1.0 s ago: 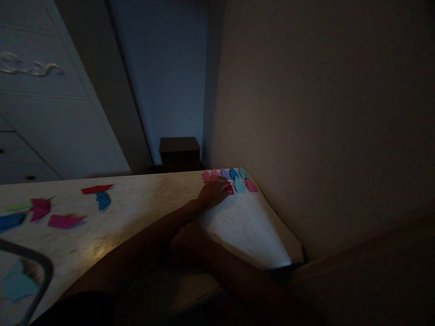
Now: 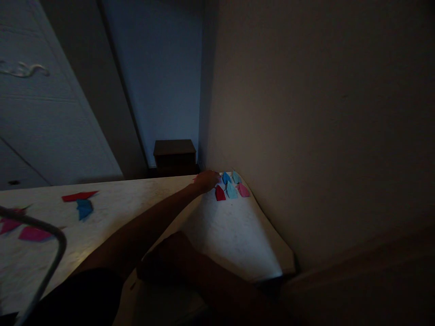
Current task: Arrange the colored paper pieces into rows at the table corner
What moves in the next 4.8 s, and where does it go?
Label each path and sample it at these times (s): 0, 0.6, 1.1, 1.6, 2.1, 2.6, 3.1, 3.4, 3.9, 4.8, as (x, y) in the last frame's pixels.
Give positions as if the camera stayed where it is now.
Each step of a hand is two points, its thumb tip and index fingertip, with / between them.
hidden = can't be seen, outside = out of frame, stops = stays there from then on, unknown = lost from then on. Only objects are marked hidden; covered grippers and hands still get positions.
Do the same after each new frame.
blue paper boat: outside outside outside outside outside outside outside outside outside (191, 203)
dark pink paper boat: (12, 220) (12, 220) (12, 220) (12, 220) (12, 220) (1, 238) outside stops
left hand: (219, 180)/(220, 180) (194, 200)/(199, 196) (101, 262)/(115, 255) (39, 310)/(57, 302) (21, 316)/(36, 309) (11, 319)/(33, 307) (6, 316)/(19, 317) (3, 319)/(18, 317) (14, 309)/(34, 302) (134, 283)/(149, 274)
right hand: (135, 271)/(143, 267) (144, 260)/(158, 266) (143, 248)/(170, 255) (102, 231)/(128, 246) (7, 234)/(17, 223) outside/(10, 232) outside outside outside (188, 205)/(193, 194)

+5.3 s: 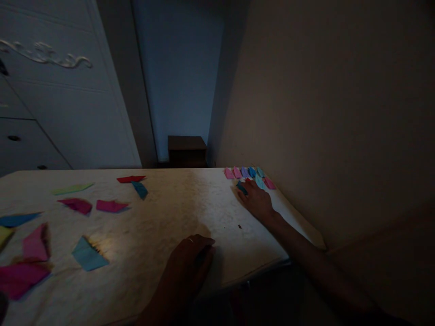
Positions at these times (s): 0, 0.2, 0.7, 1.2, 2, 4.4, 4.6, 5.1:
purple-magenta paper boat: outside outside outside outside outside outside outside (32, 221)
left hand: (210, 250)/(215, 246) (211, 250)/(215, 245) (211, 249)/(215, 245) (210, 248)/(213, 245) (210, 246)/(214, 246) outside outside outside
right hand: (238, 189)/(240, 185) (232, 195)/(236, 191) stops

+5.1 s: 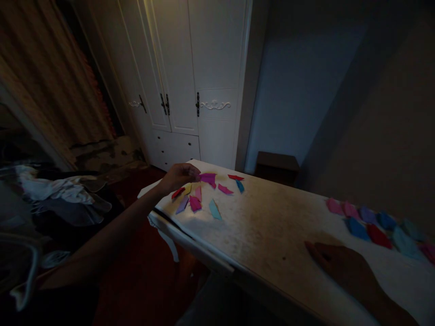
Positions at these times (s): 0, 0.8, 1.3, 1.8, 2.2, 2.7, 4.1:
purple-magenta paper boat: (208, 179) (328, 217) (329, 218) (335, 220) (340, 221) (337, 221) (337, 221)
left hand: (200, 179)/(199, 175) (318, 209)/(318, 204) (324, 207)/(327, 205) unknown
right hand: (307, 245)/(307, 255) (306, 241)/(313, 257) (306, 238)/(313, 254) (305, 238)/(310, 252) (306, 238)/(311, 252) (309, 235)/(318, 254) (235, 201)/(245, 215)

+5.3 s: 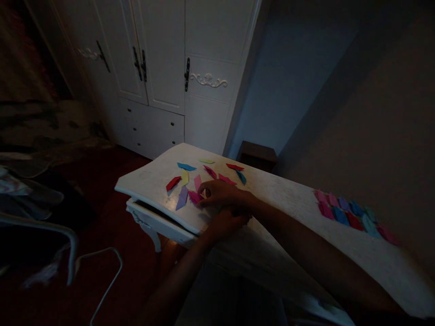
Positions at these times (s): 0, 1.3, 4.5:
large magenta paper boat: (196, 197) (224, 176) (312, 197)
right hand: (198, 207)/(199, 197) (225, 189)/(228, 174) (291, 204)/(290, 205)

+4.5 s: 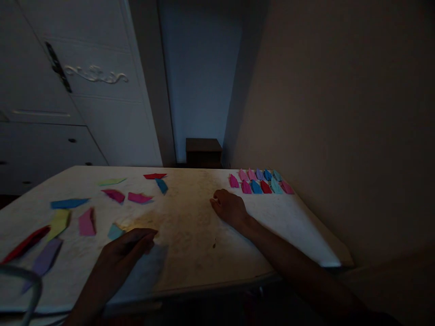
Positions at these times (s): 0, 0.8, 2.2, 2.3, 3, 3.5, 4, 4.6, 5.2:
light blue paper boat: (115, 232) (123, 238) (173, 228) (196, 221) (289, 203) stops
right hand: (212, 199)/(215, 199) (207, 212)/(216, 223) (223, 243)/(235, 254) (236, 241)/(247, 254) (276, 231)/(290, 250) (274, 230)/(286, 248) (279, 227)/(289, 246) (263, 223)/(271, 239) (146, 205)/(151, 202)

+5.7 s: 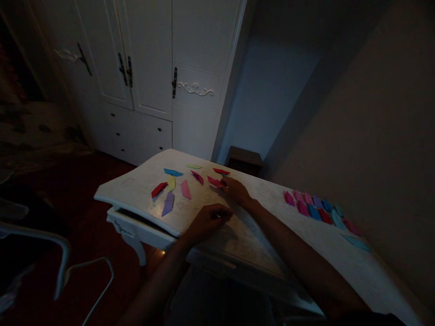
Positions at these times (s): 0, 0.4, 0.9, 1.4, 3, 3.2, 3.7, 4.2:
bright pink paper boat: (215, 183) (240, 197) (293, 218) (321, 230) (327, 225) stops
left hand: (228, 219)/(233, 216) (229, 217)/(232, 214) (235, 218)/(232, 214) (256, 227)/(253, 226) (260, 232)/(255, 232) stops
right hand: (218, 188)/(220, 186) (245, 203)/(242, 199) (304, 222)/(297, 217) (331, 240)/(325, 231) (344, 237)/(349, 236) (346, 237)/(352, 235) (344, 237)/(350, 234) (325, 232)/(327, 226)

